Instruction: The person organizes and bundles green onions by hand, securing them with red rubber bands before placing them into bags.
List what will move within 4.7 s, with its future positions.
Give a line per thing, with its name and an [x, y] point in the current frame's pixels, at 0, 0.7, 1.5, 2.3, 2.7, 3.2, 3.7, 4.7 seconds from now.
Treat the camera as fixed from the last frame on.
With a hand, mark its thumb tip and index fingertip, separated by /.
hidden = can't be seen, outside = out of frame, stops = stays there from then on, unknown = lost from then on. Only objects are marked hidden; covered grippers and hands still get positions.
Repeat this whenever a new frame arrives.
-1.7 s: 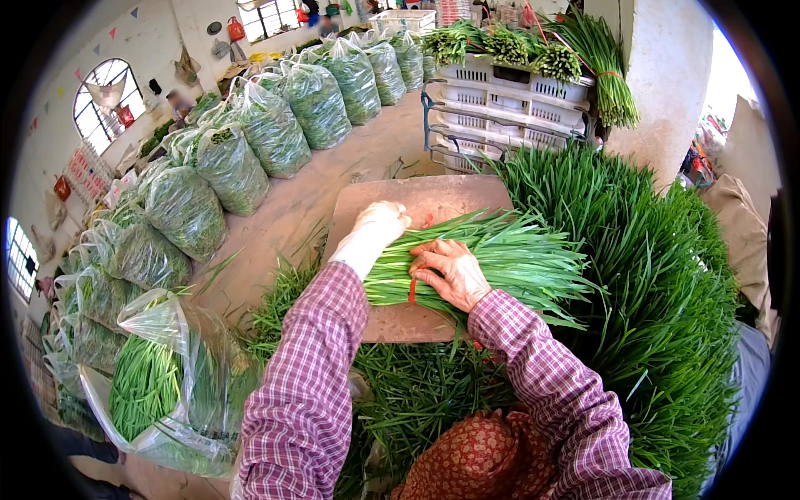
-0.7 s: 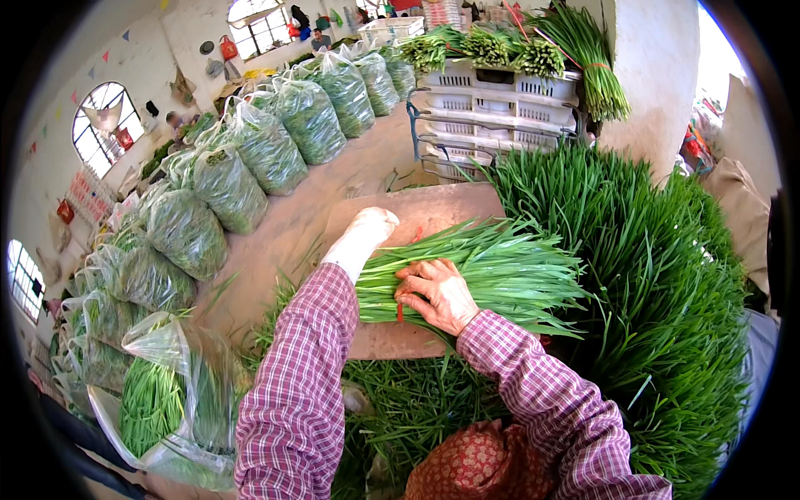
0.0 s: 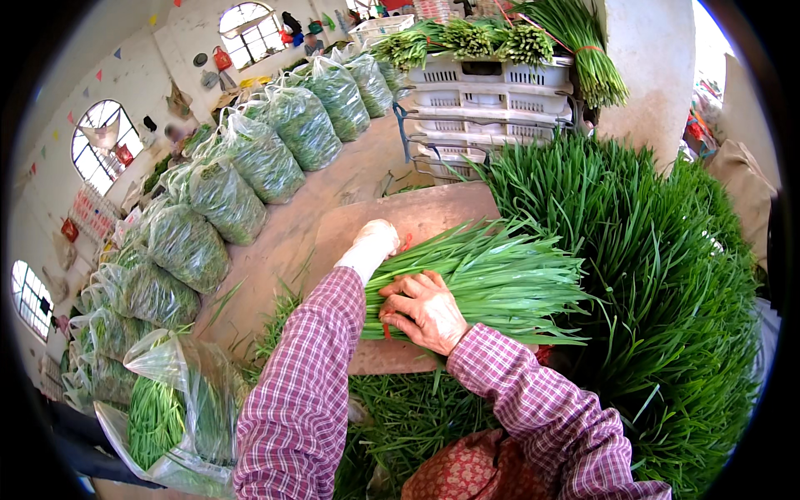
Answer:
bundle of green onions: [460, 281] [459, 284] [465, 289] [459, 297] [456, 297] [457, 296] [450, 297] [450, 302]
red tie strip: [388, 326] [387, 327] [401, 310] [402, 312] [405, 309] [408, 313] [404, 313] [424, 287]
left hand: [396, 246]/[393, 245] [391, 245]/[394, 239] [382, 285]/[384, 280] [384, 295]/[384, 286] [409, 330]/[389, 291] [409, 324]/[391, 291] [414, 348]/[381, 276] [418, 309]/[413, 296]
right hand: [388, 320]/[391, 313] [390, 321]/[394, 314] [397, 303]/[406, 296] [395, 303]/[403, 291] [396, 303]/[407, 297] [398, 297]/[405, 288] [399, 284]/[404, 284] [425, 259]/[426, 263]

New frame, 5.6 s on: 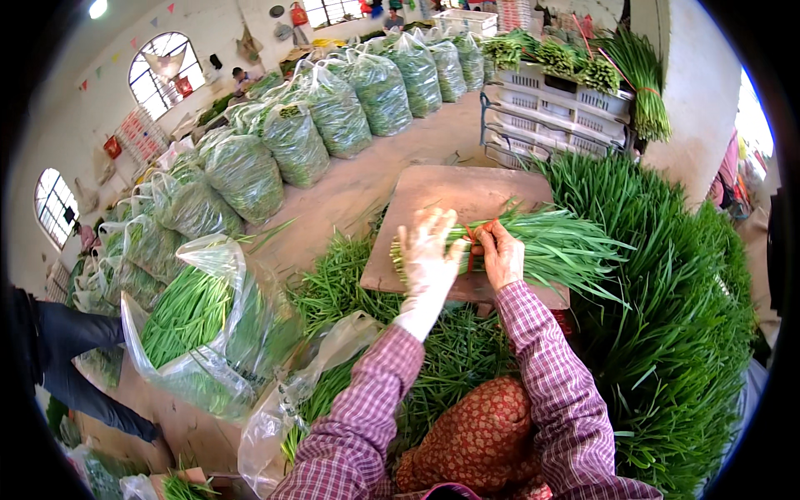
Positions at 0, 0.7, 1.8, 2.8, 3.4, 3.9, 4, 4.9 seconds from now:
bundle of green onions: [506, 247] [450, 297] [470, 139] [513, 245] [530, 259] [524, 250] [533, 250] [531, 254]
red tie strip: [472, 244] [470, 283] [484, 227] [493, 248] [484, 252] [479, 242] stops
left hand: [453, 244]/[445, 220] [397, 256]/[443, 246] [481, 223]/[461, 177] [490, 276]/[466, 209] [452, 292]/[462, 226] [479, 282]/[468, 237] [477, 282]/[467, 238] [481, 276]/[472, 242]
right hand: [478, 230]/[477, 233] [493, 260]/[482, 265] [501, 199]/[496, 195] [512, 253]/[508, 253] [482, 218]/[477, 218] [479, 210]/[475, 208] [479, 208]/[473, 208] [485, 243]/[477, 247]

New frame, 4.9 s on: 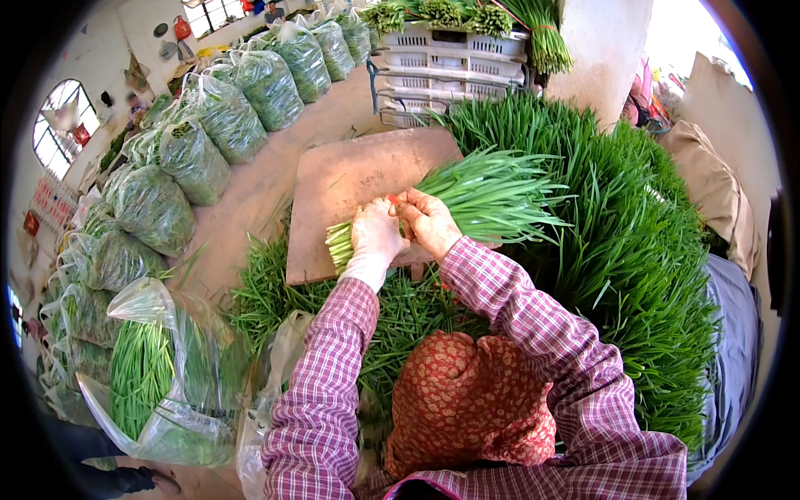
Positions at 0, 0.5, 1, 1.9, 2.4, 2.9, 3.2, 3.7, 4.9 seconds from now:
bundle of green onions: [450, 206] [451, 207] [459, 191] [674, 364] [627, 441] hidden hidden hidden hidden
red tie strip: [398, 210] [409, 233] [402, 222] [617, 428] hidden hidden hidden hidden hidden
left hand: [406, 241]/[388, 210] [402, 243]/[385, 211] [399, 229]/[390, 202] [647, 418]/[658, 388] [615, 446]/[637, 405] [645, 316]/[646, 265] [404, 284]/[404, 270] [384, 331]/[384, 322] [358, 349]/[358, 340]
right hand: [399, 207]/[393, 213] [414, 269]/[406, 271] [415, 257]/[415, 244] [653, 402]/[666, 390] [606, 441]/[623, 435] [609, 368]/[615, 345] [502, 271]/[502, 273] [474, 273]/[474, 278] [482, 281]/[481, 284]

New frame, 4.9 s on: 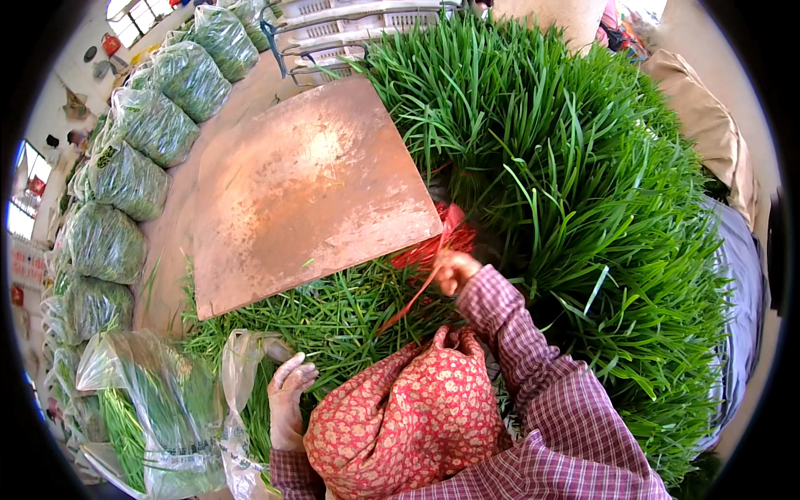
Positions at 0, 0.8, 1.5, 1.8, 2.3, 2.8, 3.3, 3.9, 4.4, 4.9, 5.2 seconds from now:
red tie strip: [428, 281] [352, 209] [321, 225] stops
loose bunch of green onions: hidden [304, 414] [304, 414] [304, 414] [296, 419] [305, 414] [298, 417] [305, 409] [281, 417] [277, 422] [271, 431]
left hand: [297, 372]/[300, 357] [253, 436]/[252, 426] [250, 473]/[246, 465] [311, 471]/[274, 476] [272, 480]/[262, 469] [297, 482]/[274, 469] [280, 479]/[275, 470] [312, 479]/[275, 468] [270, 478]/[264, 470] [257, 481]/[261, 461] [219, 481]/[225, 466]
right hand: [439, 260]/[438, 263] [347, 163]/[357, 162] [270, 440]/[277, 430] [330, 478]/[339, 461] [342, 472]/[351, 457] [342, 468]/[346, 456] [342, 466]/[345, 453] [342, 460]/[343, 448] [294, 487]/[243, 474] [293, 479]/[244, 472] [274, 468]/[238, 455]

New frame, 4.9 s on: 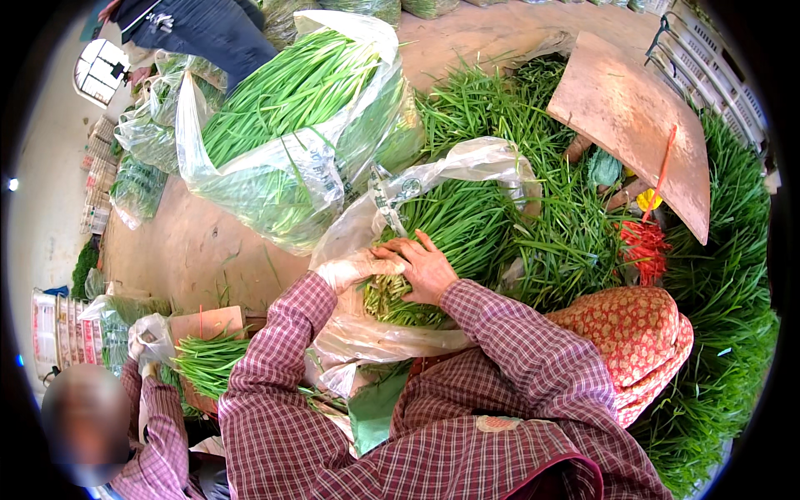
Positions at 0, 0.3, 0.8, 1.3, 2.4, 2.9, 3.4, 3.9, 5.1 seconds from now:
loose bunch of green onions: [435, 240] [419, 241] [432, 232] [434, 229] [439, 222] [446, 222] [469, 208] [469, 212] [582, 143]
left hand: [400, 268]/[406, 255] [348, 233]/[362, 227] [426, 272]/[399, 214] [418, 268]/[392, 214] [404, 207]/[415, 196] [430, 219]/[435, 205] [444, 263]/[416, 214] [458, 268]/[451, 236] [336, 352]/[376, 313]
right hand: [405, 298]/[376, 249] [406, 273]/[394, 229] [421, 252]/[424, 210] [423, 245]/[424, 207] [416, 258]/[426, 188] [425, 230]/[438, 201] [444, 203]/[455, 178] [444, 205]/[456, 179] [628, 55]/[615, 24]

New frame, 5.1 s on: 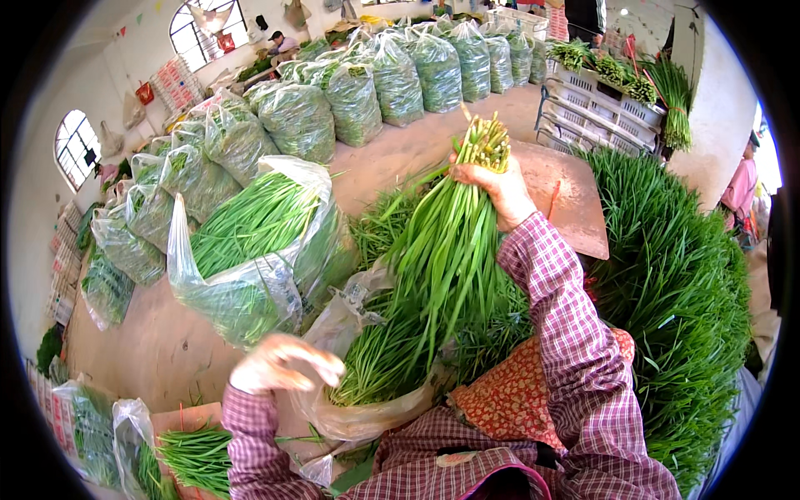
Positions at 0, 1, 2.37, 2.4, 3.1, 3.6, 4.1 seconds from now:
loose bunch of green onions: [456, 231] [459, 291] [467, 286] [468, 285] [461, 289] [459, 287] [466, 281]
left hand: [312, 389]/[336, 362] [426, 300]/[445, 299] [447, 290]/[473, 299] [448, 290]/[473, 298] [444, 299]/[463, 301] [436, 305]/[466, 305] [449, 295]/[483, 302]
right hand: [461, 166]/[458, 144] [483, 199]/[475, 205] [490, 308]/[510, 287] [492, 306]/[511, 286] [490, 231]/[498, 233] [490, 192]/[494, 195] [518, 225]/[528, 224]

